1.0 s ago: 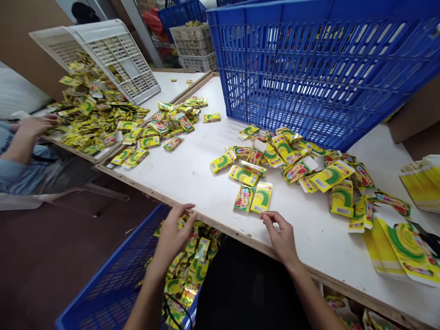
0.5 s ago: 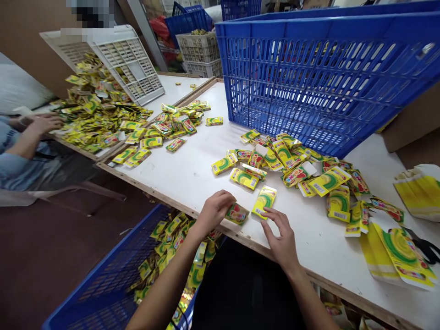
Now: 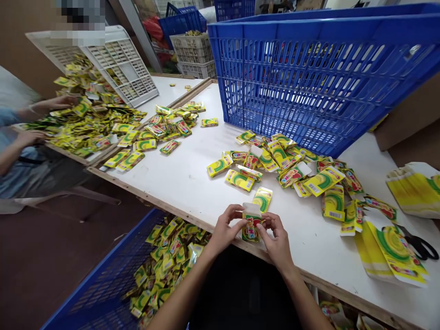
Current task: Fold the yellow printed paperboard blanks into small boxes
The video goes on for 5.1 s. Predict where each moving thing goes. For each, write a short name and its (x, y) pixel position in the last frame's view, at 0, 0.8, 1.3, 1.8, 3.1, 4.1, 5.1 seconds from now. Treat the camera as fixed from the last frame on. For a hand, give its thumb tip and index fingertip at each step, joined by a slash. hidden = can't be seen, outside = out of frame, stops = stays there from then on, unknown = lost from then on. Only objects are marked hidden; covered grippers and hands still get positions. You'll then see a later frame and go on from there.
yellow printed paperboard box: (252, 226) (255, 229) (254, 228) (229, 224) hidden hidden hidden
yellow printed paperboard box: (262, 200) (262, 200) (262, 200) (262, 200) (264, 228) (262, 231) hidden
left hand: (246, 220)/(243, 209) (256, 218)/(256, 213) (258, 212)/(257, 213) (223, 212)/(227, 210) (263, 222)/(263, 213) (262, 217)/(263, 215) (181, 224)/(182, 217)
right hand: (260, 225)/(262, 216) (263, 221)/(259, 218) (262, 216)/(261, 215) (268, 214)/(264, 210) (272, 218)/(267, 216) (269, 222)/(266, 219) (237, 191)/(239, 178)

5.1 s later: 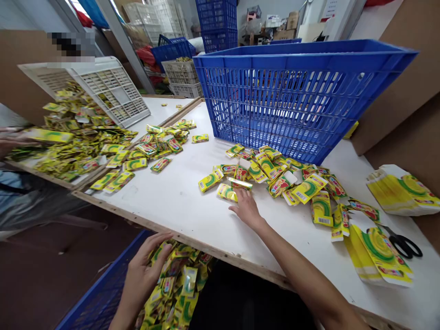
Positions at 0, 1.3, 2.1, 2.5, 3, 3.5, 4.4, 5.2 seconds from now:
yellow printed paperboard box: (240, 182) (250, 248) (252, 245) (253, 245) (240, 244) hidden hidden hidden
yellow printed paperboard box: (228, 192) (228, 192) (228, 192) (228, 192) (228, 192) (231, 204) (254, 242) (251, 242)
left hand: (172, 246)/(174, 238) (252, 232)/(253, 229) (253, 232)/(254, 230) (254, 227)/(255, 232) (235, 233)/(240, 231) (206, 232)/(201, 221) (254, 231)/(255, 221) (253, 229)/(254, 232)
right hand: (230, 206)/(231, 192) (256, 236)/(254, 235) (257, 235)/(257, 231) (258, 231)/(257, 232) (257, 230)/(254, 228) (233, 214)/(236, 201) (262, 230)/(259, 222) (259, 231)/(256, 233)

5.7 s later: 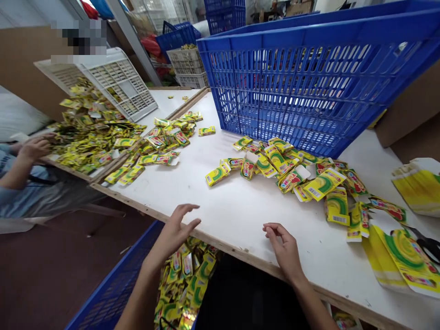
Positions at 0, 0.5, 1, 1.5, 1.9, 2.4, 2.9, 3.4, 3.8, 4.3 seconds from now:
yellow printed paperboard box: (218, 174) (219, 177) (258, 235) (265, 242) (267, 243) (268, 245) (269, 245) (261, 241) hidden hidden
left hand: (199, 216)/(201, 207) (223, 183)/(222, 180) (257, 233)/(256, 222) (268, 230)/(269, 223) (269, 226)/(269, 226) (269, 234)/(269, 226) (271, 236)/(270, 230) (254, 232)/(257, 232) (204, 187)/(206, 177) (251, 154)/(252, 147)
right hand: (269, 228)/(264, 227) (269, 227)/(266, 224) (266, 232)/(266, 218) (274, 231)/(270, 224) (272, 229)/(270, 227) (274, 233)/(269, 233) (275, 234)/(276, 235) (279, 238)/(277, 228) (274, 224)/(270, 223) (267, 221)/(264, 225)

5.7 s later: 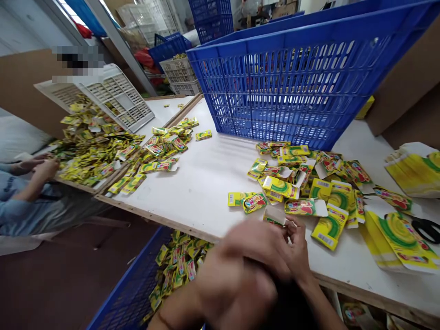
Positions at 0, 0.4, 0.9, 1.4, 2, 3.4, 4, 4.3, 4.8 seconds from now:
yellow printed paperboard box: (275, 218) (268, 236) (267, 239) (267, 239) hidden hidden hidden hidden hidden
yellow printed paperboard box: (280, 187) (280, 187) (280, 187) (280, 187) (280, 188) (270, 244) (271, 243) (240, 242) hidden
left hand: (268, 277)/(278, 257) (267, 231)/(265, 219) (267, 229)/(270, 224) (268, 225)/(269, 224) (197, 230)/(197, 219) (270, 232)/(272, 228) (272, 229)/(275, 227) (237, 225)/(243, 226) (260, 217)/(259, 198)
right hand: (277, 229)/(286, 218) (273, 233)/(275, 223) (275, 230)/(270, 225) (275, 226)/(272, 227) (297, 199)/(293, 191) (276, 234)/(272, 229) (277, 231)/(274, 229) (285, 232)/(282, 223) (271, 226)/(271, 220)

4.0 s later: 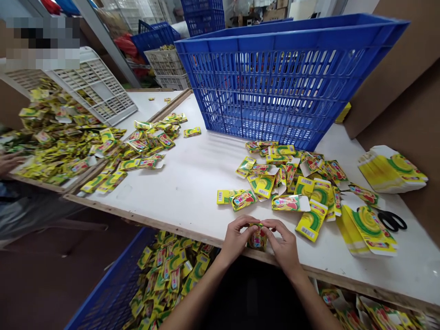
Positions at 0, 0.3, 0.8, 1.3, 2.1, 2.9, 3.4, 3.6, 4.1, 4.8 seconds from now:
yellow printed paperboard box: (258, 237) (228, 239) hidden hidden hidden hidden hidden hidden hidden hidden
yellow printed paperboard box: (243, 199) (243, 199) (247, 203) (252, 234) (247, 233) (249, 235) (219, 234) hidden hidden hidden
yellow printed paperboard box: hidden hidden hidden hidden hidden hidden (169, 200) (169, 200) (203, 207) (248, 229)
left hand: (259, 225)/(262, 222) (226, 222)/(231, 222) (248, 214)/(247, 195) (248, 232)/(250, 219) (246, 225)/(247, 212) (248, 220)/(251, 221) (211, 222)/(216, 223) (170, 224)/(169, 217) (201, 217)/(199, 197) (245, 225)/(239, 205)
right hand: (264, 227)/(261, 225) (272, 227)/(269, 219) (258, 221)/(259, 217) (260, 232)/(259, 225) (257, 224)/(255, 216) (255, 223)/(253, 224) (262, 226)/(259, 218) (259, 225)/(255, 222) (254, 226)/(251, 219) (253, 227)/(253, 217)

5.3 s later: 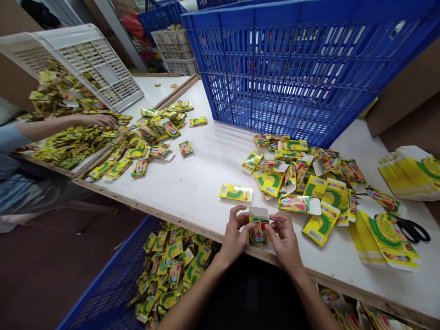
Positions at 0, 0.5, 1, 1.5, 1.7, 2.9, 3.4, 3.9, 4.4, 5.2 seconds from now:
yellow printed paperboard box: (258, 228) (262, 232) (264, 233) (235, 233) hidden hidden hidden hidden hidden hidden
yellow printed paperboard box: (236, 192) (236, 192) (236, 192) (236, 192) (236, 192) (250, 229) (252, 230) (247, 230) hidden hidden
left hand: (256, 224)/(250, 210) (263, 222)/(262, 214) (265, 220)/(265, 218) (228, 217)/(233, 218) (200, 219)/(201, 206) (250, 219)/(252, 214) (255, 218)/(255, 215) (242, 219)/(245, 217) (212, 218)/(214, 210) (256, 229)/(256, 212)
right hand: (267, 226)/(269, 218) (272, 222)/(268, 218) (270, 222)/(268, 219) (276, 227)/(273, 218) (266, 220)/(261, 218) (262, 218)/(257, 212) (260, 218)/(258, 215) (264, 218)/(260, 214) (264, 196)/(264, 188) (267, 231)/(269, 217)

